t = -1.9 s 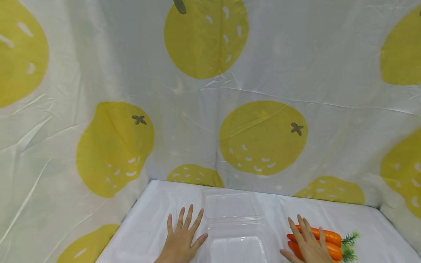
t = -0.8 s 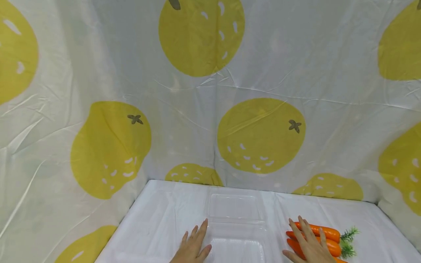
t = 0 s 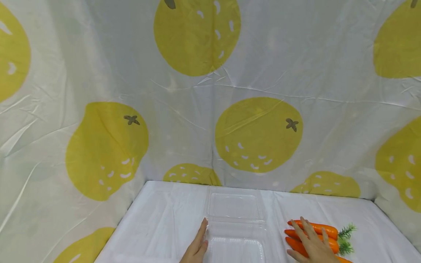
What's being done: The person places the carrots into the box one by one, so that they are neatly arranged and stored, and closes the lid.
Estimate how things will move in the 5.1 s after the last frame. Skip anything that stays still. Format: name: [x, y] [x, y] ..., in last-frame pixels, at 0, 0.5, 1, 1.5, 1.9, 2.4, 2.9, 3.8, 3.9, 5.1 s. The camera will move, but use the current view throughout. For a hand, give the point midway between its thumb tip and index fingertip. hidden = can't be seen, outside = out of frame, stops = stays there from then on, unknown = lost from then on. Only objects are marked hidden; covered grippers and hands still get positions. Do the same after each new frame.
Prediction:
dark orange toy carrot: [301, 250] [301, 250] [301, 250] [301, 250] [301, 250] [312, 258] [309, 257] [306, 237] [305, 235] [251, 232]
right hand: [285, 235] [300, 238] [305, 241] [304, 248] [313, 256] [313, 259] [306, 261] [309, 244] [308, 241] [253, 234]

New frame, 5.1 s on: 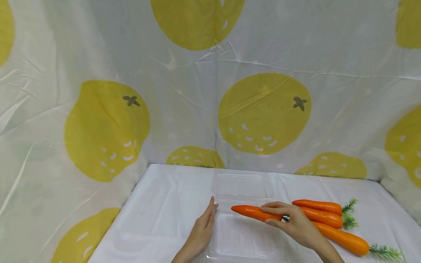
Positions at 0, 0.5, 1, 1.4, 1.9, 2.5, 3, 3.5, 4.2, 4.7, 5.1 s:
dark orange toy carrot: [259, 213] [251, 219] [246, 218] [245, 219] stops
right hand: [258, 216] [250, 221] [246, 221] [246, 223] [246, 223] [244, 221] [244, 221] [246, 215] [270, 208] [302, 215] [327, 224]

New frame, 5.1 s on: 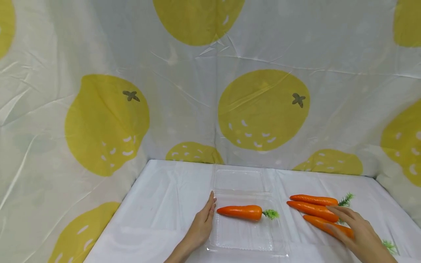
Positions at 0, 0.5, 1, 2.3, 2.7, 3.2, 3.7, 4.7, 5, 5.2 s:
light orange toy carrot: [334, 229] [334, 229] [335, 231] [333, 231] [332, 229] [330, 225] [321, 213] [283, 201] [269, 202] [263, 203]
right hand: [323, 218] [337, 227] [339, 236] [337, 237] [337, 236] [335, 232] [331, 220] [293, 207] [280, 207] [271, 208]

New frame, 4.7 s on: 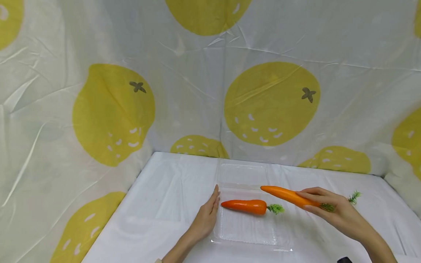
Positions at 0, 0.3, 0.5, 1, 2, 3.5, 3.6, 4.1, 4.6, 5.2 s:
light orange toy carrot: [291, 197] [278, 197] [271, 198] [256, 201] [244, 214] [243, 218] stops
right hand: [299, 203] [285, 203] [276, 204] [261, 205] [246, 217] [246, 222] [246, 221] [245, 222] [255, 206] [281, 192]

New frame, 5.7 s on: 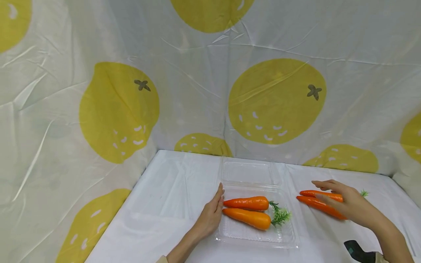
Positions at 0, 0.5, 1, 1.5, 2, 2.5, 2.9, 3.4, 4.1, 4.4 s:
orange toy carrot: [324, 207] [324, 207] [324, 207] [324, 207] [324, 207] [324, 207] [324, 208] [323, 208] [320, 205] [319, 198]
right hand: [311, 192] [332, 194] [341, 200] [336, 203] [332, 205] [328, 208] [327, 208] [325, 209] [322, 207] [323, 201]

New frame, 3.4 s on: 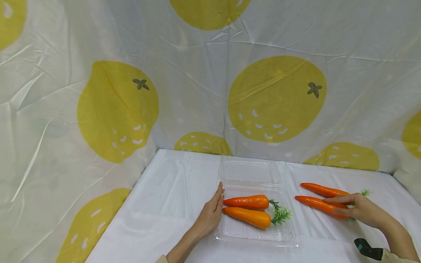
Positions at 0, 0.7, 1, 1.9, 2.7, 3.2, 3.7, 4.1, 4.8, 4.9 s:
orange toy carrot: [324, 207] [321, 204] [320, 197] [319, 183] [287, 195] [266, 208] [260, 213] [257, 215] [253, 221] [253, 221]
right hand: [326, 208] [323, 205] [324, 200] [323, 188] [291, 199] [269, 211] [262, 216] [258, 219] [252, 224] [252, 224]

